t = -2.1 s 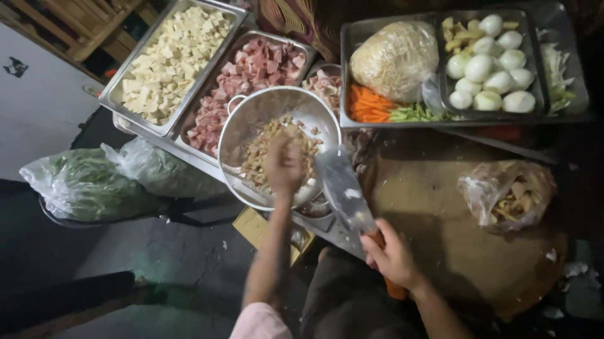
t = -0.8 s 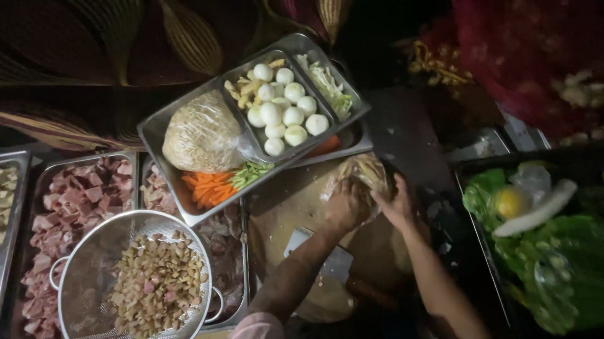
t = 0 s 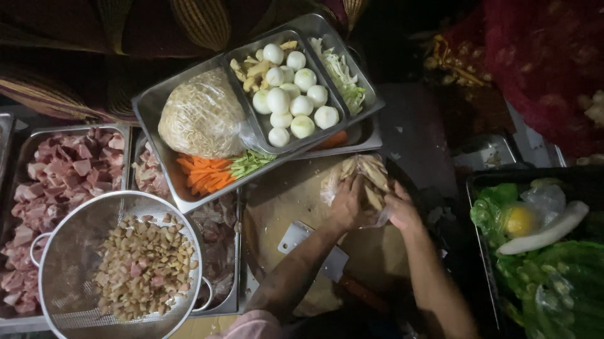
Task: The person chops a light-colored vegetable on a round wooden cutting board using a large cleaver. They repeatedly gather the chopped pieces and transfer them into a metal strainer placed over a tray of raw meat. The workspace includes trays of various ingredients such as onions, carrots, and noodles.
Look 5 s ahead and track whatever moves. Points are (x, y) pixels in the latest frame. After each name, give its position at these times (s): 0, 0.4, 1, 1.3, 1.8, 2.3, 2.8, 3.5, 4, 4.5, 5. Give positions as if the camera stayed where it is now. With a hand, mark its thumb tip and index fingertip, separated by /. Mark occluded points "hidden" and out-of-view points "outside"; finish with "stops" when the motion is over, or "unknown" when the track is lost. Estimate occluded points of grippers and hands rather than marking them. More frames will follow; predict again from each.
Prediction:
cleaver with orange handle: (327, 259) (327, 259) (327, 259) (327, 259) (327, 259) (339, 260) (364, 260) (346, 263) (341, 256) (338, 255) (331, 254)
clear plastic bag of pale vegetable strips: (360, 186) (355, 186) (348, 192) (348, 196) stops
handful of pale vegetable pieces: hidden hidden hidden (345, 199) (300, 199) (251, 248) (318, 256) (328, 270) (330, 267) (323, 272) (321, 276)
left hand: (375, 211)/(362, 172) (369, 211)/(364, 182) (362, 213)/(358, 185) (352, 200)/(353, 196) (313, 197)/(307, 194) (261, 247)/(261, 247) (325, 264)/(327, 261) (321, 271)/(322, 247) (332, 274)/(331, 259) (324, 280)/(323, 274) (323, 279)/(323, 273)
right hand: (375, 195)/(382, 176) (368, 199)/(371, 189) (356, 204)/(356, 199) (368, 205)/(373, 198) (356, 274)/(370, 260) (356, 298)/(366, 283) (372, 295)/(378, 293) (364, 304)/(366, 285) (360, 285)/(364, 276) (351, 287)/(358, 278) (344, 287)/(350, 282)

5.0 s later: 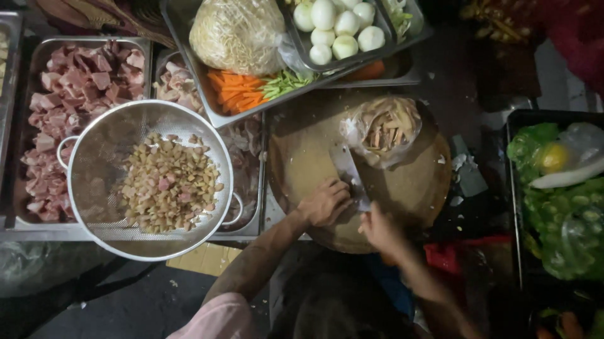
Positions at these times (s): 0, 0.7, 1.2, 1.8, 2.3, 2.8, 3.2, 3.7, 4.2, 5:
cleaver with orange handle: (356, 185) (353, 176) (346, 180) (353, 186) (348, 188) (344, 191) (338, 191) (330, 188) (332, 193) (321, 192)
left hand: (350, 204)/(349, 199) (346, 209)/(343, 192) (345, 211)/(343, 198) (347, 214)/(342, 198) (337, 210)/(334, 202) (336, 207)/(332, 202) (330, 214)/(326, 210) (328, 210)/(324, 206) (326, 210)/(323, 207) (321, 210)/(319, 208)
right hand: (366, 216)/(371, 213) (364, 209)/(371, 205) (356, 208)/(361, 207) (365, 213)/(372, 208) (365, 212)/(371, 207) (357, 221)/(363, 214) (351, 221)/(360, 214) (345, 220)/(354, 211) (345, 221)/(353, 215) (334, 221)/(341, 215)

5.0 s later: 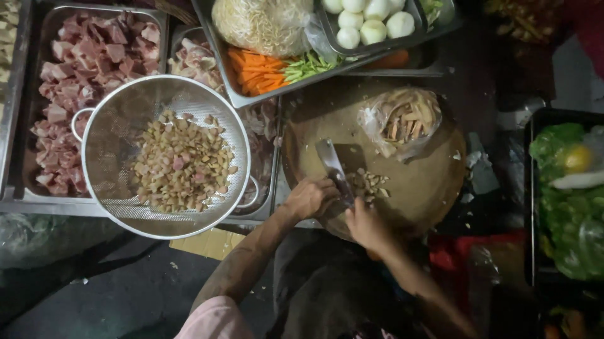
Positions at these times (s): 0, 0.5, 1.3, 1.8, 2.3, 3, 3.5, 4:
cleaver with orange handle: (339, 180) (340, 178) (345, 177) (338, 179) (368, 189) (418, 225) (368, 210) (355, 191)
handful of pale vegetable pieces: (363, 186) (364, 185) (363, 184) (366, 184) (368, 201) (376, 189) (377, 190) (348, 168)
left hand: (337, 198)/(336, 196) (334, 195)/(330, 195) (336, 198)/(330, 195) (332, 196)/(331, 197) (376, 212)/(378, 189) (363, 217)/(360, 155) (397, 207)/(394, 174) (361, 173)/(354, 158)
right hand: (349, 209)/(356, 204) (349, 208)/(356, 204) (359, 212)/(368, 202) (351, 214)/(360, 205) (403, 220)/(396, 203) (418, 258)/(426, 249) (367, 240)/(368, 235) (353, 229)/(358, 231)

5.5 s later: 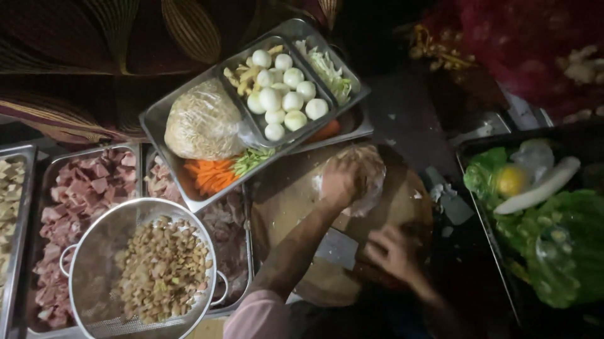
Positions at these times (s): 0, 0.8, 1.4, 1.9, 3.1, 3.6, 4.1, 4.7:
cleaver with orange handle: (343, 252) (343, 252) (343, 252) (343, 252) (361, 233) (367, 237) (371, 232) (357, 229)
handful of pale vegetable pieces: hidden hidden hidden (352, 164) (321, 231) (342, 253) (344, 250) (345, 247)
left hand: (357, 175)/(358, 158) (334, 171)/(332, 168) (357, 179)/(348, 156) (365, 166)/(365, 158) (319, 244)/(322, 232) (348, 274)/(344, 228) (355, 278)/(340, 239) (350, 256)/(346, 240)
right hand: (368, 248)/(366, 241) (370, 169)/(369, 173) (360, 163)/(361, 159) (379, 171)/(376, 164) (376, 259)/(380, 245) (380, 270)/(385, 259) (384, 265)/(389, 254) (373, 263)/(379, 254)

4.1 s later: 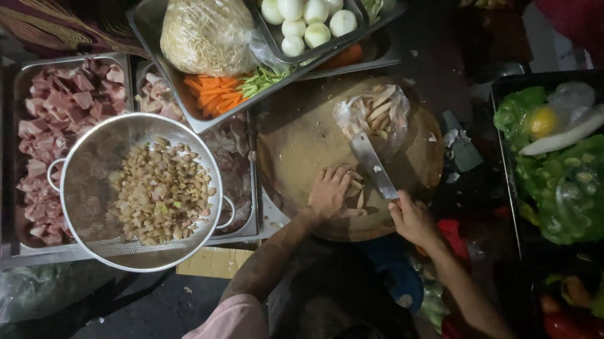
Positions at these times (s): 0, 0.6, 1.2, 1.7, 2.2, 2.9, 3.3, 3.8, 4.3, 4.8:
cleaver with orange handle: (379, 175) (366, 170) (371, 164) (367, 170) (362, 171) (356, 170) (353, 171) (360, 167) (353, 180) (342, 171)
handful of pale vegetable pieces: (355, 187) (355, 186) (357, 184) (353, 188) (353, 191) (351, 193) (350, 195) (345, 190) (345, 195) (343, 191)
left hand: (364, 215)/(352, 177) (359, 195)/(356, 180) (358, 193)/(356, 182) (356, 192)/(355, 179) (355, 196)/(353, 181) (351, 197)/(348, 186) (350, 198)/(347, 187) (348, 204)/(342, 181) (344, 200)/(341, 189) (344, 200)/(341, 191)
right hand: (390, 206)/(396, 197) (381, 203)/(388, 196) (384, 201)/(391, 194) (380, 204)/(386, 199) (369, 205)/(376, 201) (368, 204)/(375, 198) (366, 205)/(372, 201) (374, 199)/(381, 194) (369, 213)/(376, 205) (356, 209)/(364, 203)

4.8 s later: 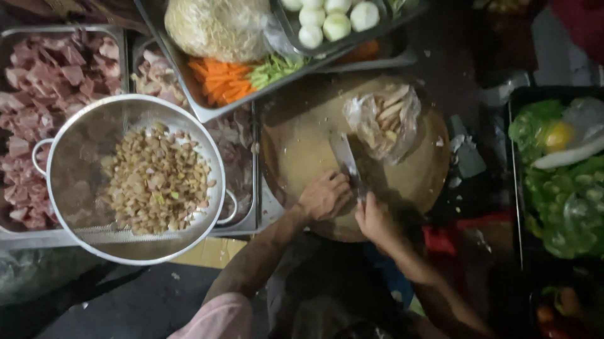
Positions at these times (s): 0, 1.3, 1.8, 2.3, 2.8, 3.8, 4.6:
cleaver with orange handle: (352, 173) (355, 185) (359, 175) (348, 179) (343, 176) (337, 182) (332, 186)
left hand: (351, 203)/(348, 193) (343, 206)/(342, 199) (340, 196)/(336, 176) (343, 203)/(342, 188) (338, 208)/(335, 190) (326, 205)/(325, 199) (324, 206)/(322, 200)
right hand: (362, 212)/(370, 207) (364, 219)/(371, 213) (372, 210)/(378, 205) (362, 210)/(370, 198) (356, 211)/(362, 201) (347, 214)/(356, 203) (342, 221)/(351, 213)

